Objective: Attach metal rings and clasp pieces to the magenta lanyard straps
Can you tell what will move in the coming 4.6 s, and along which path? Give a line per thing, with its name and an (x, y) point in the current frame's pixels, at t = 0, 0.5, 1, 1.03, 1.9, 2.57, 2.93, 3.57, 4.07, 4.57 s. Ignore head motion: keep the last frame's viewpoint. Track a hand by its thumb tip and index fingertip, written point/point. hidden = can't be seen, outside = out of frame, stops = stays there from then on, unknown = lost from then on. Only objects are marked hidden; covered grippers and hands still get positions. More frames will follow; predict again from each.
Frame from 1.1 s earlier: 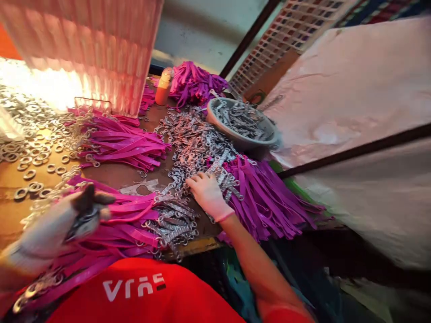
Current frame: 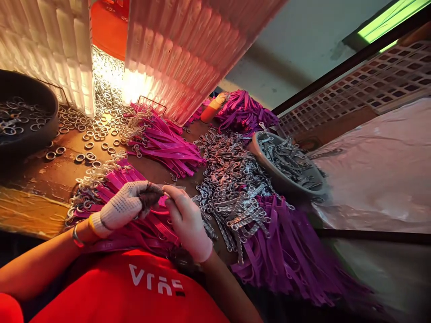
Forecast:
bunch of metal rings: hidden hidden hidden hidden hidden hidden hidden (133, 194) (146, 212) (149, 214)
magenta lanyard strap: hidden hidden hidden hidden (178, 143) (156, 176) (153, 181) hidden hidden hidden
patterned gray clasp piece: (166, 194) (159, 202) (164, 198) (163, 197) (206, 206) (171, 207) (180, 216) (194, 230) stops
left hand: (161, 196)/(162, 199) (154, 205)/(157, 212) (159, 203)/(158, 204) (160, 201)/(158, 203) (190, 154)/(188, 159) (162, 207)/(163, 211) (160, 211)/(157, 218) (152, 173)/(154, 184) (165, 195)/(161, 197) (170, 199)/(158, 211)
right hand: (168, 199)/(162, 188) (161, 205)/(156, 193) (167, 200)/(163, 195) (167, 200)/(164, 199) (210, 190)/(203, 179) (174, 201)/(170, 189) (161, 214)/(169, 209) (222, 203)/(217, 200) (202, 191)/(198, 183) (214, 207)/(211, 198)

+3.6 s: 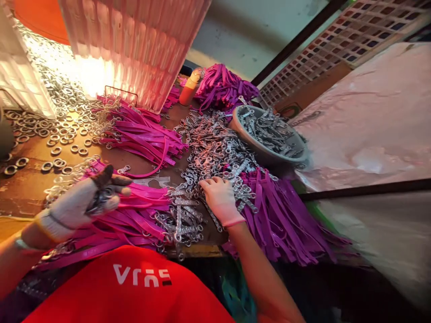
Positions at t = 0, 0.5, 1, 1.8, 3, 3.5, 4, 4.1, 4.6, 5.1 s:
bunch of metal rings: (100, 201) (118, 217) (122, 218) hidden (136, 228) hidden hidden hidden hidden hidden
magenta lanyard strap: (160, 165) (160, 165) (160, 165) (160, 165) (160, 165) (162, 168) (164, 171) (159, 181) (155, 209) (155, 202)
patterned gray clasp piece: hidden hidden hidden (207, 171) (160, 210) (175, 207) (178, 216) (178, 219) (165, 195) (175, 217)
left hand: (117, 175)/(126, 184) (135, 196)/(134, 197) (141, 199)/(133, 213) (151, 212)/(143, 221) (153, 209)/(147, 222) unknown
right hand: (205, 189)/(201, 187) (179, 183)/(175, 174) (197, 195)/(195, 186) (205, 173)/(200, 168) (156, 214)/(159, 219) (177, 207)/(172, 204) (190, 205)/(182, 195) (184, 204)/(175, 193) (161, 201)/(158, 190) (166, 186)/(162, 172)

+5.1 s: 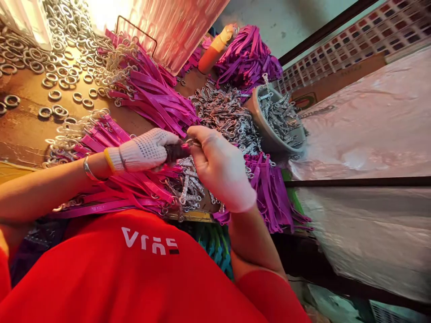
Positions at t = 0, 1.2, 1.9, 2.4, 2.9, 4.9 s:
patterned gray clasp piece: (186, 181) (180, 193) hidden hidden hidden hidden
patterned gray clasp piece: hidden (230, 151) (166, 162) (156, 166) (168, 164) (157, 165)
right hand: (192, 146)/(186, 131) (221, 153)/(227, 151) (180, 167)/(176, 156) (165, 168)/(158, 153) (169, 167)/(162, 150) (165, 162)/(161, 155)

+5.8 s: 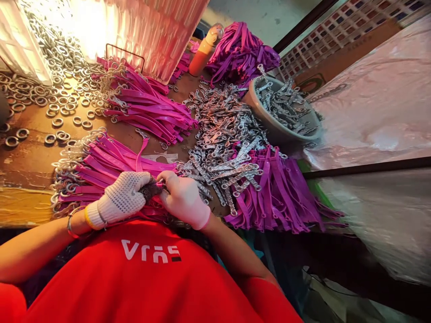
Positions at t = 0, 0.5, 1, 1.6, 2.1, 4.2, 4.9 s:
magenta lanyard strap: hidden hidden hidden hidden hidden (143, 128) (133, 150)
patterned gray clasp piece: (162, 185) (163, 182) (184, 193) hidden hidden hidden hidden
patterned gray clasp piece: hidden hidden (213, 166) (153, 173) (164, 170) (178, 170) (159, 173)
right hand: (159, 187)/(157, 181) (161, 182)/(168, 181) (213, 167)/(210, 164) (161, 173)/(153, 163) (161, 173)/(157, 161) (181, 171)/(173, 161) (162, 175)/(158, 161)

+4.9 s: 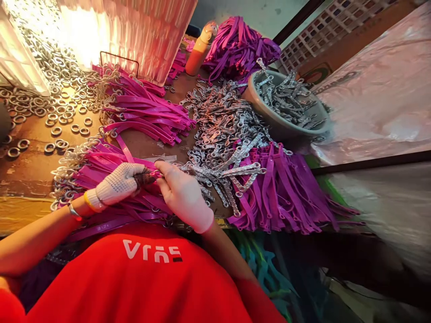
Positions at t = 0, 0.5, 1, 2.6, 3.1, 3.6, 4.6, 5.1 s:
magenta lanyard strap: hidden hidden hidden hidden (127, 128) (127, 135) (127, 155) (132, 164)
patterned gray clasp piece: (156, 176) (157, 185) (187, 195) hidden hidden hidden hidden hidden
patterned gray clasp piece: hidden hidden (192, 174) (158, 184) (188, 183) (180, 175) (162, 178) (167, 186)
left hand: (148, 183)/(152, 186) (143, 187)/(147, 193) unknown
right hand: (158, 178)/(154, 165) (154, 189)/(161, 185) (192, 173)/(192, 172) (153, 188)/(150, 187) (199, 166)/(191, 162) (189, 172)/(182, 162) (163, 178)/(157, 171) (164, 191)/(163, 173)

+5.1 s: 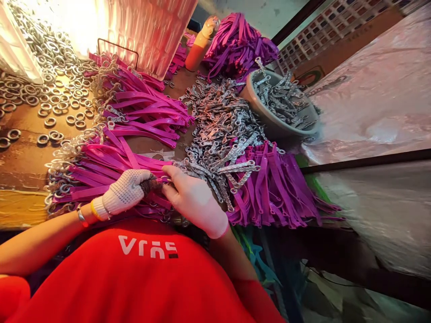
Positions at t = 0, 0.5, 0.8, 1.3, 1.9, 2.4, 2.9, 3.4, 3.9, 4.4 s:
bunch of metal rings: hidden hidden hidden hidden (132, 196) (130, 209) hidden hidden hidden hidden
patterned gray clasp piece: (166, 181) (170, 188) (172, 191) (184, 203) hidden hidden hidden hidden hidden hidden
patterned gray clasp piece: hidden hidden hidden (187, 165) (167, 175) (163, 182) (167, 187) (207, 165) (213, 160) (169, 154)
metal ring: hidden hidden hidden hidden (149, 180) (155, 190) (164, 185) (206, 159) (214, 153) hidden
left hand: (157, 182)/(151, 191) (148, 188)/(151, 194) (153, 178)/(155, 176) (109, 146)/(114, 133) (149, 180)/(152, 188) (155, 187)/(153, 198) (169, 191)/(159, 197) (198, 158)/(201, 163) (176, 143)/(177, 146) (163, 156)/(158, 162)
right hand: (163, 186)/(162, 168) (158, 190)/(161, 186) (165, 194)/(172, 194) (190, 160)/(185, 162) (163, 182)/(159, 166) (160, 189)/(148, 175) (167, 187)/(170, 199) (202, 166)/(196, 176) (214, 156)/(207, 150) (170, 156)/(163, 149)

